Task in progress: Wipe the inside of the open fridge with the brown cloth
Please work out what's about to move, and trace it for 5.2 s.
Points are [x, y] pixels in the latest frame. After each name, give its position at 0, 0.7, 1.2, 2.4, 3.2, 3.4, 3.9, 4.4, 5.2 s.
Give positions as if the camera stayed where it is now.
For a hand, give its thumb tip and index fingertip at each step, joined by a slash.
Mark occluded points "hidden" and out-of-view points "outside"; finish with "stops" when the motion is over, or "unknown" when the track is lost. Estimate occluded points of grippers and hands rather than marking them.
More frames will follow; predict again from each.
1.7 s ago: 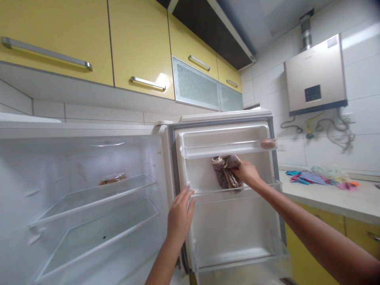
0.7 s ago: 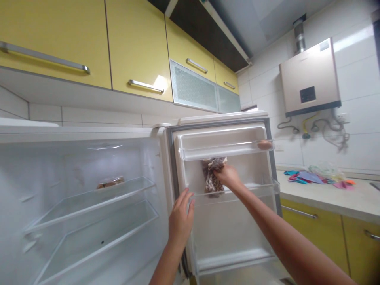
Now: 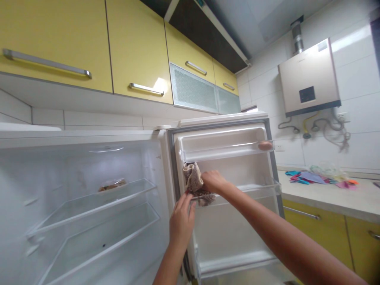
brown patterned cloth: [227, 175] [240, 172] [258, 170] [205, 177] [250, 185] [247, 185] [237, 154] [198, 159] [260, 149]

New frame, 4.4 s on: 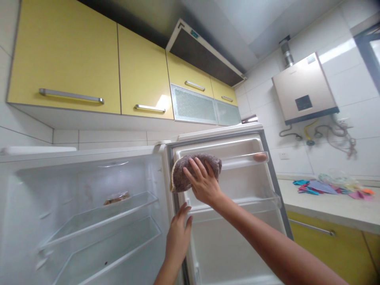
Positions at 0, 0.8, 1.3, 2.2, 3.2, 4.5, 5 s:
brown patterned cloth: [195, 172] [255, 160] [257, 163] [192, 187] [181, 173] [244, 160] [198, 167]
left hand: [189, 216]/[192, 207] [191, 216]/[192, 207] [191, 216]/[192, 208] [195, 192]/[191, 188] [192, 179]/[174, 168] [245, 175]/[259, 169] [209, 177]/[209, 165]
right hand: [192, 184]/[184, 170] [245, 170]/[247, 156] [229, 161]/[235, 156] [200, 182]/[197, 180] [266, 154]/[260, 151] [275, 153]/[263, 151] [274, 153]/[262, 150]

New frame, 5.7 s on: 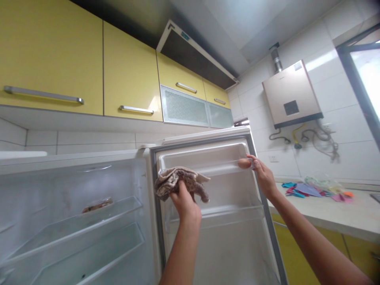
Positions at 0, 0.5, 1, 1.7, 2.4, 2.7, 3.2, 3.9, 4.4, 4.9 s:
brown patterned cloth: [180, 183] [203, 181] [236, 178] [169, 152] [185, 164] [211, 157] [235, 152] [208, 162] [195, 167] [226, 162]
left hand: [181, 177]/[175, 178] [203, 173]/[202, 176] [230, 172]/[227, 171] [171, 162]/[178, 152] [182, 165]/[182, 163] [206, 155]/[207, 153] [232, 150]/[234, 150] [201, 163]/[205, 160] [191, 168]/[197, 169] [220, 167]/[227, 165]

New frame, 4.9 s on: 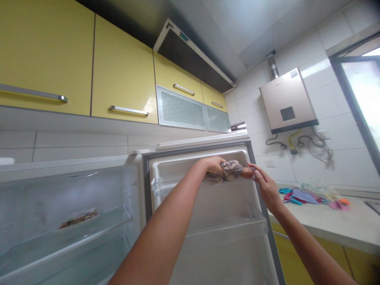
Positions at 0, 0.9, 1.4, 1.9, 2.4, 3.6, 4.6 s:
brown patterned cloth: [227, 171] [196, 175] [182, 177] [199, 168] [235, 161] [209, 176] [178, 176]
left hand: [220, 177]/[227, 175] [193, 179]/[197, 177] [177, 174]/[184, 175] [193, 163]/[196, 164] [230, 155]/[231, 156] [207, 179]/[209, 177] [178, 179]/[178, 179]

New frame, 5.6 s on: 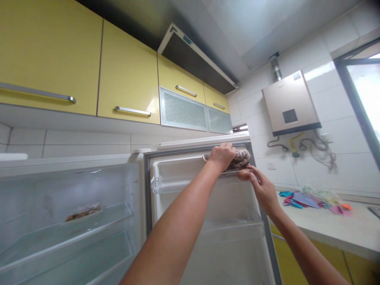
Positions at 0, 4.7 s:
brown patterned cloth: [234, 160] outside
left hand: [231, 153]/[231, 154] outside
right hand: [250, 174]/[247, 167] outside

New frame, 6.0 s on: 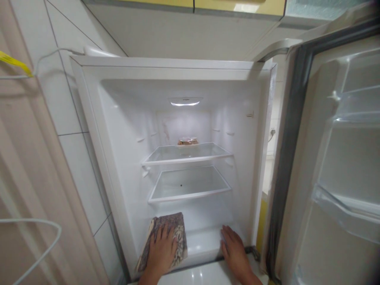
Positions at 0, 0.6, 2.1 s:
brown patterned cloth: [164, 241] [191, 241] [165, 248]
left hand: [173, 241]/[173, 228] [210, 251]/[203, 229] [169, 260]/[167, 239]
right hand: [223, 242]/[220, 231] [226, 238]/[222, 226] [225, 252]/[220, 235]

